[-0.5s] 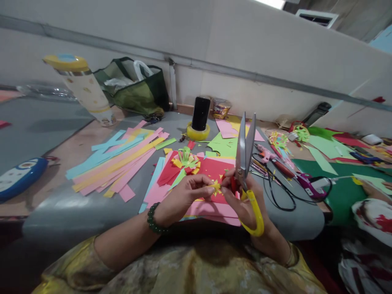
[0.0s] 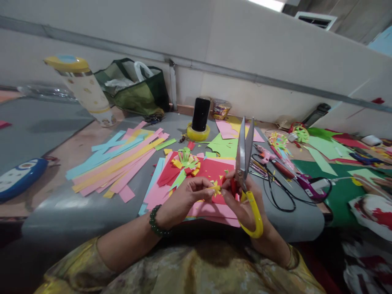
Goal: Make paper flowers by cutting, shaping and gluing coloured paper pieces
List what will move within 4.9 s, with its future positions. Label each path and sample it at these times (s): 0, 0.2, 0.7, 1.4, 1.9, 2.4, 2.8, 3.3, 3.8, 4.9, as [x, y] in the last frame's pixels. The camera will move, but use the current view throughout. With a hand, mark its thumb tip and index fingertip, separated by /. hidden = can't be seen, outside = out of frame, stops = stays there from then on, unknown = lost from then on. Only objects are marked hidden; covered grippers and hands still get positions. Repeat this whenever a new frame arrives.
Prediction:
scissors with yellow and red handles: [243, 181] [243, 183] [238, 204] [234, 204] [234, 204] [235, 204] [235, 204] [235, 205] [236, 205] [240, 206]
small yellow paper cutout: [216, 188] [212, 185] [207, 179] [206, 177] [207, 178] [208, 177] [207, 177] [208, 178] [208, 179] [204, 176]
left hand: [222, 192]/[212, 195] [219, 189]/[210, 189] [209, 184]/[204, 184] [207, 181]/[205, 180] [210, 181]/[207, 180] [211, 182]/[208, 180] [210, 181]/[207, 179] [210, 182]/[207, 181] [211, 182]/[208, 181] [209, 179]/[205, 182]
right hand: [221, 189]/[224, 181] [222, 194]/[225, 182] [243, 231]/[223, 207] [238, 231]/[228, 214] [240, 229]/[230, 213] [243, 233]/[226, 211] [242, 233]/[225, 211] [245, 234]/[228, 213] [244, 229]/[227, 213] [255, 242]/[226, 212]

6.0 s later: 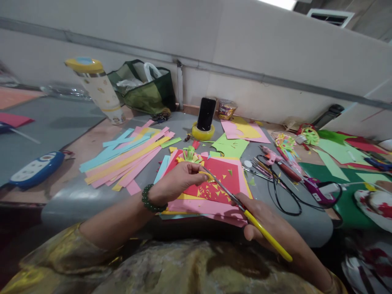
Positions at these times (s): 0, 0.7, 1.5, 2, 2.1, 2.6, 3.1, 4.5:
scissors with yellow and red handles: [241, 207] [256, 190] [237, 205] [238, 205] [236, 203] [265, 170] [247, 160] [252, 160]
small yellow paper cutout: [206, 175] [213, 180] [208, 177] [207, 177] [206, 177] [204, 155] stops
left hand: [211, 180]/[209, 184] [216, 182]/[209, 185] [209, 180]/[206, 180] [209, 180]/[207, 182] [209, 180]/[205, 182] [212, 160]/[200, 163] [214, 151]/[205, 153] [209, 153]/[207, 158]
right hand: [246, 239]/[230, 212] [238, 194]/[235, 190] [243, 230]/[223, 207] [241, 229]/[226, 209] [244, 229]/[229, 212] [260, 167]/[260, 168] [243, 160]/[245, 156] [204, 147]/[207, 150]

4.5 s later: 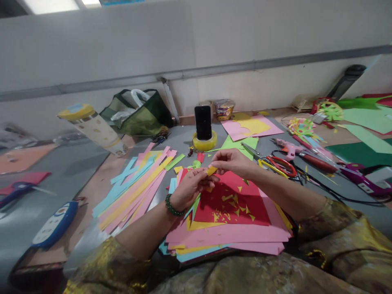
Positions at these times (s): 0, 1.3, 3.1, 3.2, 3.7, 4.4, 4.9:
small yellow paper cutout: [211, 170] [209, 170] [203, 168] [203, 169] [200, 167] [208, 167] [206, 168]
left hand: [215, 171]/[215, 174] [213, 169]/[206, 171] [212, 169]/[204, 171] [213, 171]/[204, 172] [211, 169]/[204, 168] [208, 166]/[208, 163] [213, 172]/[208, 155]
right hand: [208, 165]/[213, 165] [211, 169]/[211, 160] [333, 239]/[319, 239] [286, 214]/[274, 207] [206, 167]/[206, 159] [214, 164]/[211, 153] [210, 168]/[206, 161]

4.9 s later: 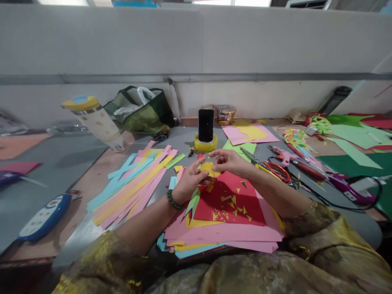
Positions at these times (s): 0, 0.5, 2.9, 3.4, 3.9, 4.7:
small yellow paper cutout: [209, 167] [231, 145] [223, 159] stops
multicoloured paper flower with ribbon tails: [204, 183] [204, 183] [202, 176] [186, 191] [186, 193] hidden
red paper sheet: [225, 200] [225, 200] [225, 200] [220, 209] [222, 207] [233, 202]
left hand: [214, 172]/[210, 156] [204, 163]/[197, 155] [201, 175]/[193, 172] [180, 193]/[177, 186] [184, 192]/[186, 183] unknown
right hand: [212, 168]/[208, 162] [227, 148]/[231, 149] [276, 217]/[269, 216] [243, 202]/[237, 195] [234, 196]/[239, 184] [247, 176]/[243, 179]

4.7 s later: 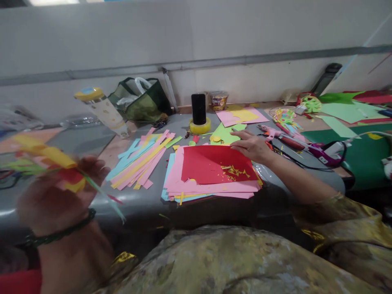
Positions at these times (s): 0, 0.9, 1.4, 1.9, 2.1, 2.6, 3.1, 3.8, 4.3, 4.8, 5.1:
multicoloured paper flower with ribbon tails: hidden [103, 158] [128, 143] [176, 125] [172, 119] [190, 138] [192, 142] [195, 144] [196, 148] stops
red paper sheet: [218, 164] [215, 175] [212, 183] [209, 164] stops

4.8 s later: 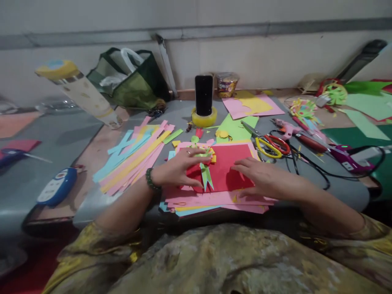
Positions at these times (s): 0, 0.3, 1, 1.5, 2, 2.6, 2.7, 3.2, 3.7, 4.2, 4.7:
red paper sheet: [222, 168] [222, 168] [222, 168] [222, 168] [222, 168] [221, 170] [222, 170] [227, 151] [255, 132] [234, 231] [195, 181]
left hand: [200, 185]/[207, 162] [204, 180]/[208, 165] [189, 220]/[196, 213] [220, 253]/[234, 232] [202, 204]/[202, 201] [197, 188]/[204, 185] [199, 190]/[206, 187] [186, 169]/[177, 146] [235, 244]/[255, 249] [189, 220]/[218, 225] [182, 210]/[192, 199]
right hand: [234, 190]/[229, 172] [237, 191]/[229, 178] [263, 239]/[247, 222] [253, 236]/[243, 220] [230, 204]/[228, 188] [233, 193]/[226, 189] [238, 189]/[229, 188] [269, 157]/[266, 164] [306, 157]/[298, 160] [266, 227]/[244, 216] [220, 196]/[220, 200]

